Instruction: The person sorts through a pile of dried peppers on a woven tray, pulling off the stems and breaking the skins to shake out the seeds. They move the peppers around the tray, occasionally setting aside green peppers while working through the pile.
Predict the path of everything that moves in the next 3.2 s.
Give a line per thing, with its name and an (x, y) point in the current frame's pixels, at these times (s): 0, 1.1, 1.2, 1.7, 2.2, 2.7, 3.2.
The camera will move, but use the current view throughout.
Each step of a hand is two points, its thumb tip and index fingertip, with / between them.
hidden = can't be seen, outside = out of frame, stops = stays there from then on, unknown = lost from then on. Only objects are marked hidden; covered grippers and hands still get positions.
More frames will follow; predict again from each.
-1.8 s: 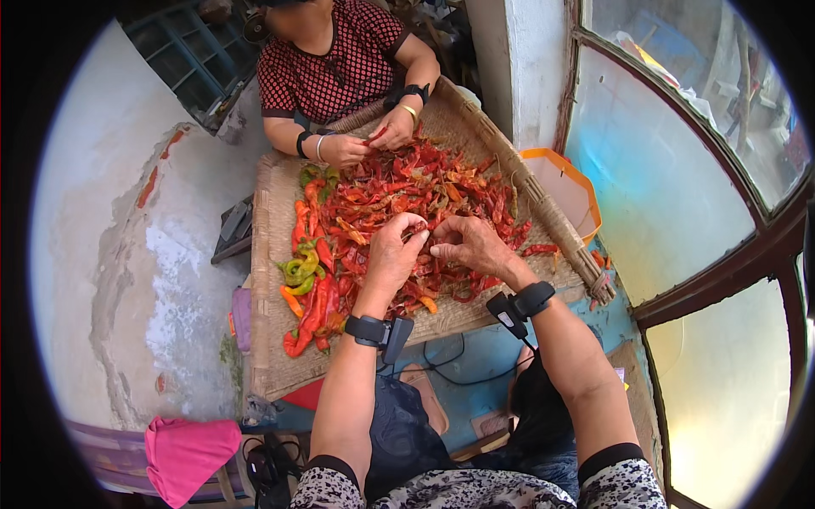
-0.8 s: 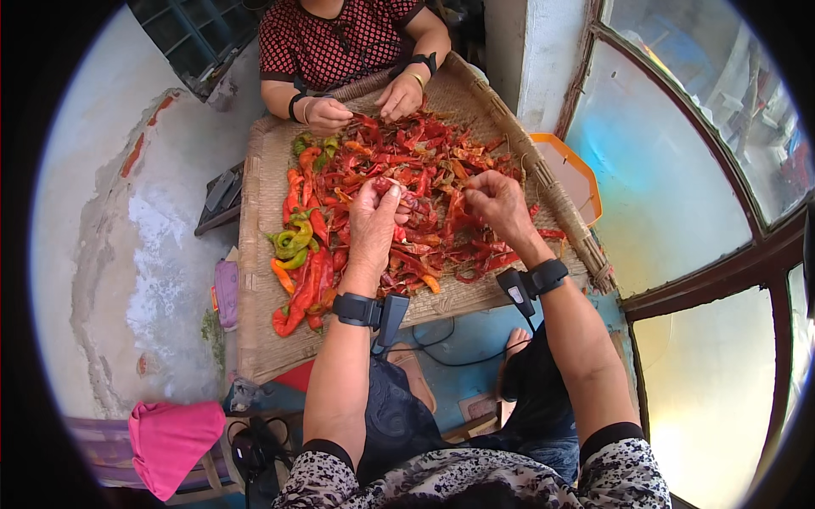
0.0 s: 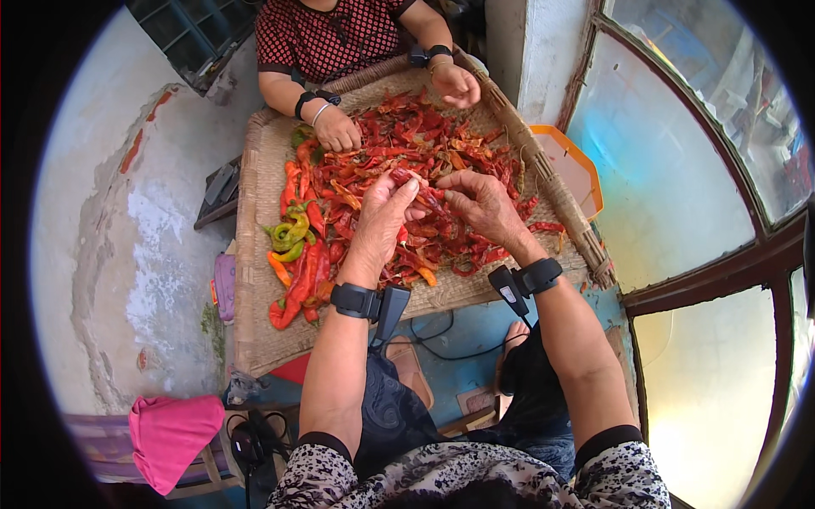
dark red dried pepper: (414, 186) (399, 183) (399, 183) (400, 182) (398, 181) (388, 179) (396, 178)
red-orange dried pepper: hidden (459, 183) (466, 182) (538, 133) hidden hidden hidden
pale orange dried pepper: hidden hidden hidden hidden hidden (493, 147) (552, 131)
left hand: (413, 175)/(419, 173) (395, 169)/(399, 168) (393, 168)/(397, 168) (394, 167)/(399, 167) (389, 166)/(395, 165) stops
right hand: (451, 195)/(442, 181) (457, 180)/(460, 179) (463, 174)/(465, 175) (560, 136)/(555, 136) (461, 192)/(461, 180) (494, 162)/(498, 162) (553, 135)/(553, 137)

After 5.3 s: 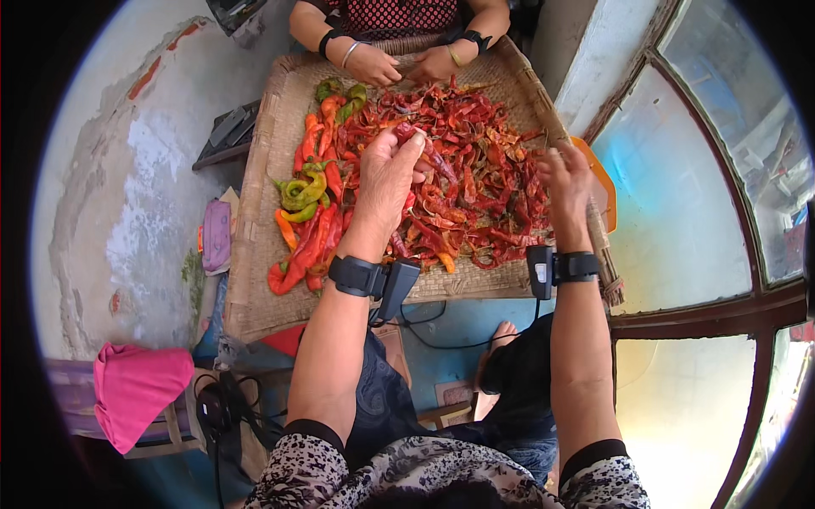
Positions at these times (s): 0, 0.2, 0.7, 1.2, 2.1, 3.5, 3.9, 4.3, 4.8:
dark red dried pepper: (427, 148) (428, 150) (431, 148) (441, 148) (444, 145) (452, 155) (449, 157) (447, 157) (460, 156)
long red dried pepper: hidden hidden hidden (487, 209) (574, 165) hidden hidden hidden hidden
left hand: (423, 132)/(426, 133) (426, 135)/(430, 136) (426, 131)/(430, 136) (438, 134)/(442, 133) (442, 132)/(445, 128) (453, 141)/(456, 140) (448, 143)/(451, 143) (450, 141)/(452, 143) (459, 140)/(461, 141)
right hand: (552, 144)/(555, 141) (455, 183)/(476, 162) (501, 154)/(503, 154) (514, 185)/(524, 180) (597, 149)/(597, 148) (570, 171)/(581, 158) (567, 165)/(571, 157) (563, 185)/(568, 163) (534, 195)/(537, 175)

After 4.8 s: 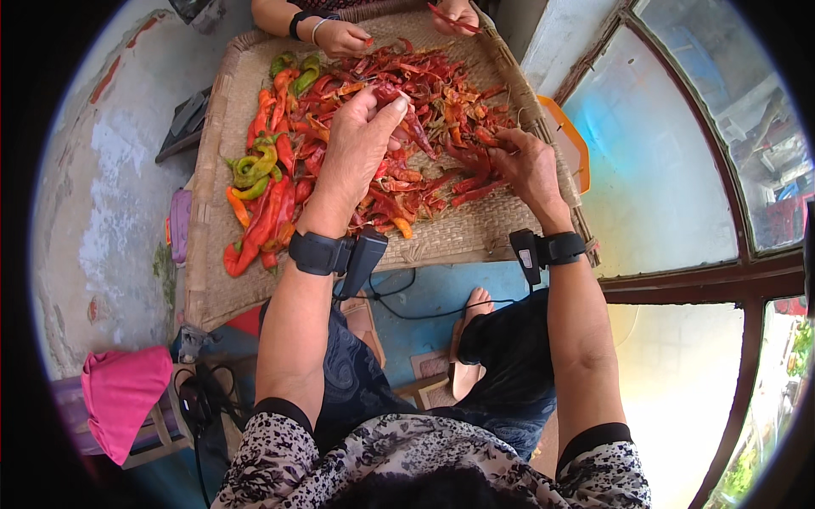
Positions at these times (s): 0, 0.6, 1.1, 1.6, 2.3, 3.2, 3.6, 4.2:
small orange-red dried pepper: hidden hidden (487, 143) (548, 96) hidden hidden hidden hidden
left hand: (403, 96)/(408, 98) (400, 98)/(405, 99) (406, 96)/(408, 103) (413, 98)/(416, 100) (419, 103)/(420, 110) (408, 100)/(413, 104) (416, 111)/(417, 116) (398, 112)/(398, 103)
right hand: (495, 152)/(498, 131) (545, 130)/(555, 119) (488, 147)/(494, 143) (583, 118)/(584, 115) (521, 128)/(519, 134) (512, 139)/(515, 133) (468, 139)/(470, 127) (540, 115)/(525, 117)

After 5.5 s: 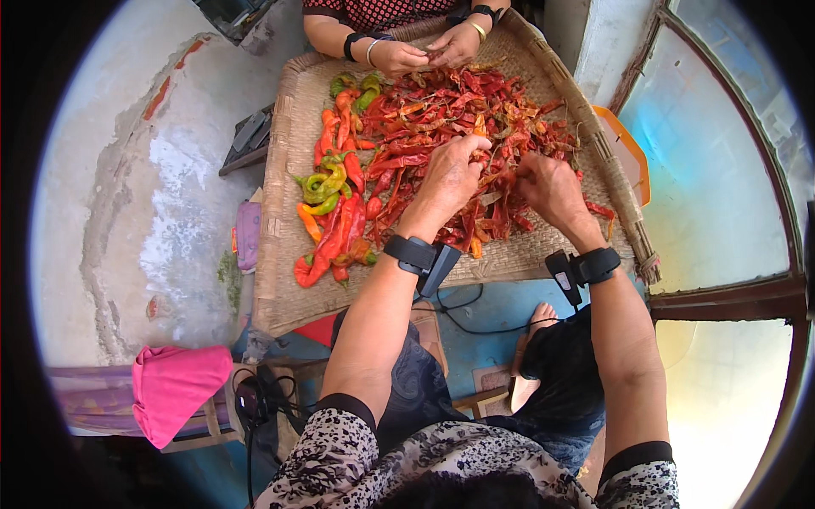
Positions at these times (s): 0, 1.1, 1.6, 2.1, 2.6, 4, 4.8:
orange dried pepper: (480, 129) (510, 150) hidden hidden hidden hidden hidden
bright red dried pepper: hidden hidden hidden hidden hidden (442, 129) (538, 119)
left hand: (477, 161)/(485, 141) (470, 159)/(477, 141) (472, 161)/(481, 142) (458, 150)/(466, 133) (466, 144)/(472, 131) (451, 138)/(442, 133) (453, 151)/(446, 148)
right hand: (524, 182)/(522, 173) (524, 152)/(523, 133) (620, 128)/(619, 122) (556, 178)/(565, 174) (553, 144)/(557, 134) (554, 146)/(553, 147) (534, 145)/(531, 154)

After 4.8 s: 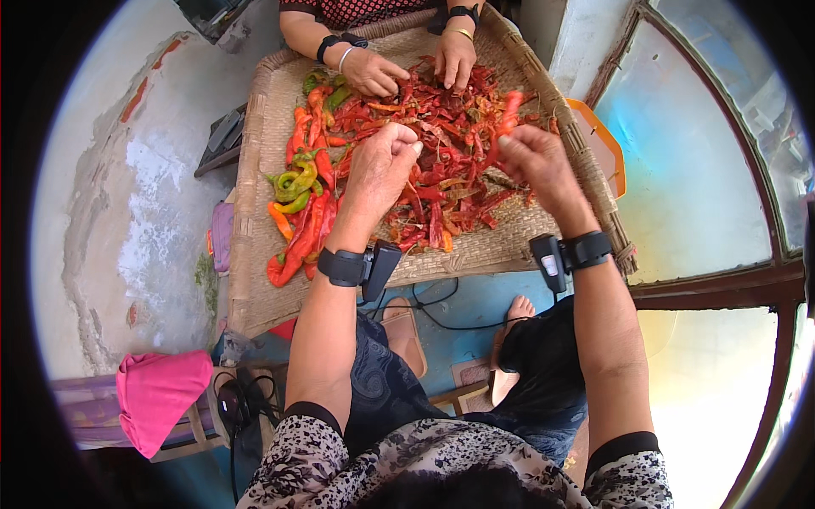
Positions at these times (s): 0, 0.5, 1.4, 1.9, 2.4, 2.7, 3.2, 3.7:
broad red dried pepper: hidden hidden hidden (429, 188) (437, 174) (503, 126) hidden hidden
curved red dried pepper: hidden hidden hidden hidden hidden (418, 167) (444, 157) (578, 94)
left hand: (422, 145)/(416, 142) (434, 162)/(432, 158) (426, 161)/(437, 145) (416, 189)/(428, 174) (425, 179)/(429, 156) (407, 171)/(414, 150) (429, 165)/(430, 150) (440, 166)/(435, 137)
right hand: (505, 138)/(502, 146) (445, 185)/(450, 183) (484, 166)/(479, 160) (589, 111)/(590, 102) (456, 179)/(462, 169) (516, 140)/(515, 148) (471, 150)/(466, 149) (592, 110)/(582, 110)

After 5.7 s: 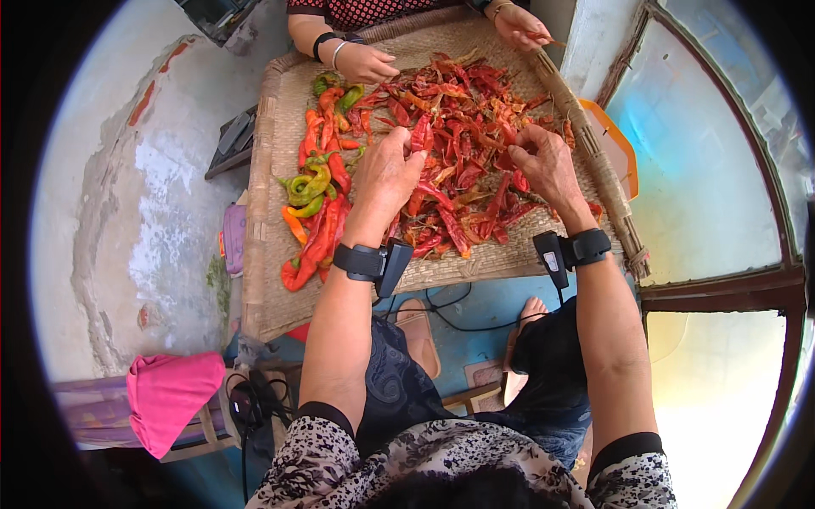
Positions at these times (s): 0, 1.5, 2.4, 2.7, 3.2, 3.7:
thin orange-red dried pepper: hidden hidden hidden hidden (482, 139) (582, 123)
left hand: (419, 150)/(404, 147) (423, 145)/(418, 139) (449, 191)/(456, 180) (447, 167)/(443, 164) (432, 154)/(434, 150) (440, 161)/(444, 155)
right hand: (514, 148)/(518, 147) (559, 134)/(559, 119) (559, 117)/(554, 113) (474, 193)/(460, 178) (504, 140)/(507, 147) (616, 119)/(608, 117)

